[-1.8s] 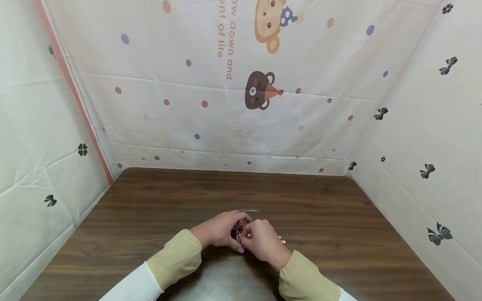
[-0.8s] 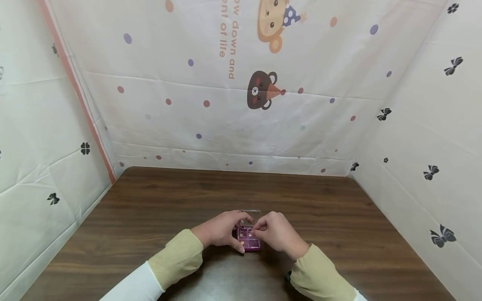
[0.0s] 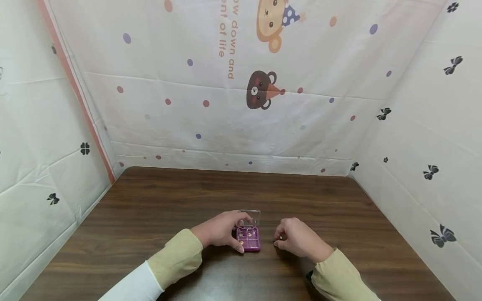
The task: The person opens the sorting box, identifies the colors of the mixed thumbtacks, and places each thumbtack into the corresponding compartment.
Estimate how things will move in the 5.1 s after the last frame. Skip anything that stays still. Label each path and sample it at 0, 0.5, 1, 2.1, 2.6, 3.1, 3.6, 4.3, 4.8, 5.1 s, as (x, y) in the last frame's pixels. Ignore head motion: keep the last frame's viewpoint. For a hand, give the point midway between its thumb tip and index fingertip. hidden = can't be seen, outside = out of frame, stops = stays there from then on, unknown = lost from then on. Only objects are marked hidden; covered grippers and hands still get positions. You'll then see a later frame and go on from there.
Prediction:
blue thumbtack: hidden hidden hidden (260, 221) (262, 216) (268, 214) (267, 221) (265, 226) stops
right hand: (278, 246) (278, 247) (273, 240) (262, 224) (265, 220) (271, 220) (270, 227) (270, 234) stops

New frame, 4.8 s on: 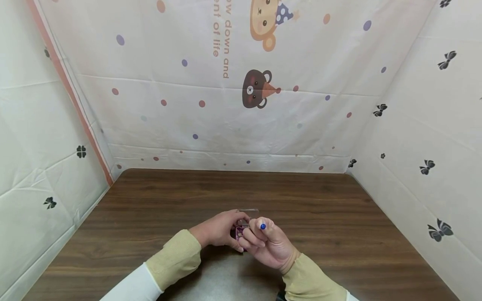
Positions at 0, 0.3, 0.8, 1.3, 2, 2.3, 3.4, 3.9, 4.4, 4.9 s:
blue thumbtack: (263, 227) (260, 225) (248, 221) hidden hidden hidden (251, 242) stops
right hand: (266, 234) (264, 234) (252, 223) (247, 234) (253, 239) (251, 244) (279, 229) (283, 237) (281, 234) (272, 225)

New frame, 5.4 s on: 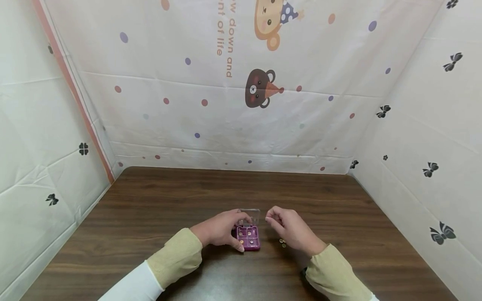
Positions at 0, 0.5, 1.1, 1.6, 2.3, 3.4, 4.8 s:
blue thumbtack: hidden (262, 219) (256, 219) (255, 216) (258, 219) (261, 218) (251, 213)
right hand: (268, 223) (265, 221) (259, 222) (259, 221) (262, 224) (265, 223) (256, 220)

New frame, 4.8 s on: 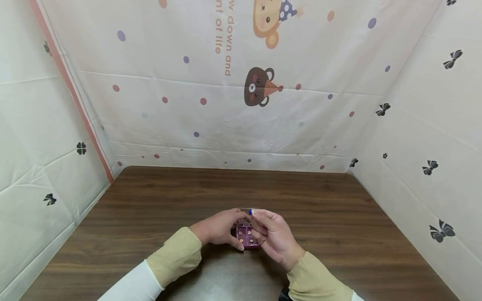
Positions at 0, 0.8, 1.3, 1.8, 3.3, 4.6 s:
blue thumbtack: (250, 212) (250, 229) hidden hidden (253, 241) (253, 241)
right hand: (255, 219) (253, 234) (254, 241) (256, 243) (282, 236) (278, 235)

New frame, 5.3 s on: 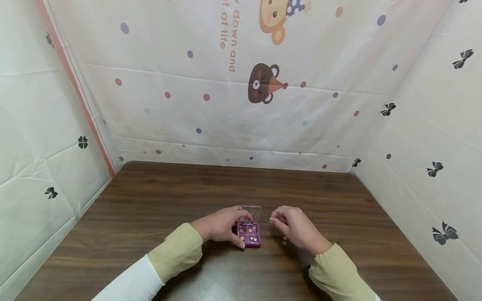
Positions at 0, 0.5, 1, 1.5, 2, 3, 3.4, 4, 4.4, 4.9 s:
white thumbtack: (270, 222) (269, 212) (265, 209) (264, 207) (266, 205) (261, 213) (261, 215) (260, 214) (250, 217) (253, 220)
right hand: (273, 224) (271, 214) (268, 211) (266, 211) (270, 213) (266, 221) (264, 220) (264, 221) (255, 221) (254, 224)

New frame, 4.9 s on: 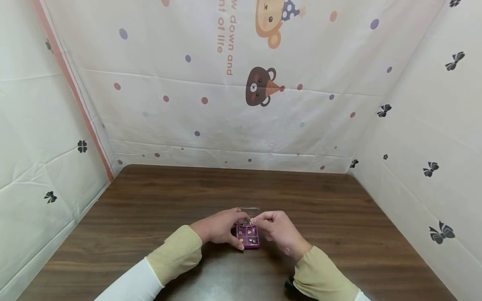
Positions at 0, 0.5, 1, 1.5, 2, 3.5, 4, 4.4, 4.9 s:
gold-colored thumbtack: hidden hidden hidden hidden hidden (282, 239) (278, 236) (272, 229) (261, 224)
right hand: (252, 226) (254, 230) (255, 233) (256, 233) (257, 231) (286, 242) (282, 238) (276, 231) (264, 228)

